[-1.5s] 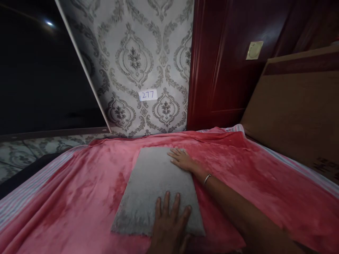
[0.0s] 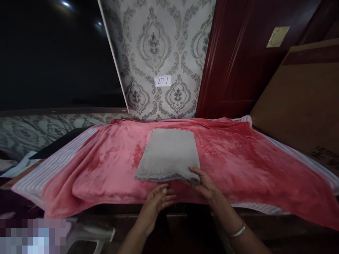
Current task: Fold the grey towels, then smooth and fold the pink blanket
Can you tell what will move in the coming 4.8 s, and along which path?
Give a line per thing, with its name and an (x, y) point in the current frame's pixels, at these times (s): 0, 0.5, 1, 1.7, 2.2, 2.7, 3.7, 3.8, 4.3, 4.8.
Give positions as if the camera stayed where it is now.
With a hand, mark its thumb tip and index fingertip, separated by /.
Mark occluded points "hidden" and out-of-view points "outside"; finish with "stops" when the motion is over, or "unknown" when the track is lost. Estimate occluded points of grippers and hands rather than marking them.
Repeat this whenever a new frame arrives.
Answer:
folded grey towel: (170, 153) (169, 161) (151, 176) (151, 176) (152, 174) (172, 152) (174, 158) (174, 158) (176, 160) (177, 161)
left hand: (165, 187)/(169, 187) (163, 172)/(160, 166) (133, 188)/(133, 185) (132, 186)/(131, 183) (129, 183)/(129, 179) (144, 148)/(144, 146) unknown
right hand: (188, 168)/(187, 164) (182, 183)/(178, 180) (189, 155)/(188, 156) (169, 144)/(170, 145) (170, 147)/(170, 146) (202, 140)/(199, 142) (202, 154)/(199, 153) stops

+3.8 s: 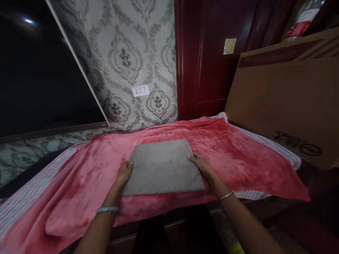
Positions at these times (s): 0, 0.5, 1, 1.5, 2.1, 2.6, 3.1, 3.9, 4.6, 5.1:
folded grey towel: (162, 166) (164, 167) (164, 168) (163, 170) (161, 172) (161, 172) (161, 172) (160, 169) (160, 171) (162, 182)
left hand: (132, 162)/(133, 166) (133, 163)/(133, 166) (136, 164)/(135, 164) (129, 164)/(128, 162) (157, 159)/(152, 151) (157, 158)/(153, 150) (148, 155)/(144, 148) (120, 201)/(116, 193) (134, 186)/(137, 180) (139, 191)/(137, 185)
right hand: (187, 158)/(184, 157) (186, 159)/(184, 158) (185, 157)/(185, 158) (186, 158)/(184, 154) (165, 159)/(163, 151) (165, 159)/(163, 150) (164, 158)/(163, 150) (185, 162)/(187, 152) (184, 168)/(177, 167) (187, 160)/(184, 154)

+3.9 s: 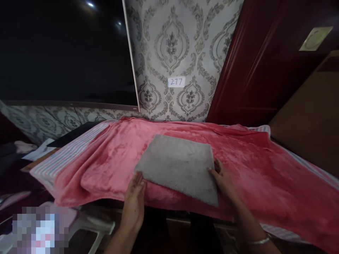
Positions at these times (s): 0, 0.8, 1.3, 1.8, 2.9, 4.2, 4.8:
folded grey towel: (179, 164) (183, 167) (181, 178) (179, 177) (173, 170) (171, 167) (171, 166)
left hand: (142, 181)/(139, 172) (155, 172)/(157, 167) (158, 178)/(156, 171) (157, 176)/(157, 171) (151, 156)/(154, 154) (152, 154)/(153, 149) (171, 154)/(171, 146)
right hand: (209, 166)/(212, 156) (212, 172)/(202, 169) (214, 164)/(211, 158) (184, 149)/(185, 149) (194, 159)/(192, 159) (190, 155)/(187, 152) (175, 166)/(176, 155)

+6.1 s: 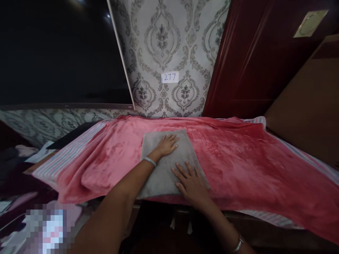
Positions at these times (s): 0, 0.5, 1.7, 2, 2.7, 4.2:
left hand: (176, 146)/(179, 139) (160, 161)/(160, 152) (163, 143)/(159, 137) (157, 141)/(151, 137) (146, 147)/(143, 147) (138, 163)/(146, 160)
right hand: (176, 183)/(171, 169) (181, 172)/(175, 164) (169, 141)/(169, 135) (170, 140)/(170, 135) (183, 141)/(182, 143) (181, 171)/(185, 165)

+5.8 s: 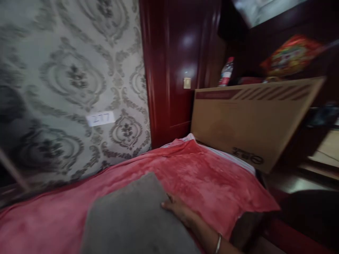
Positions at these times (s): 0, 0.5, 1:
folded grey towel: hidden (149, 191) (290, 251)

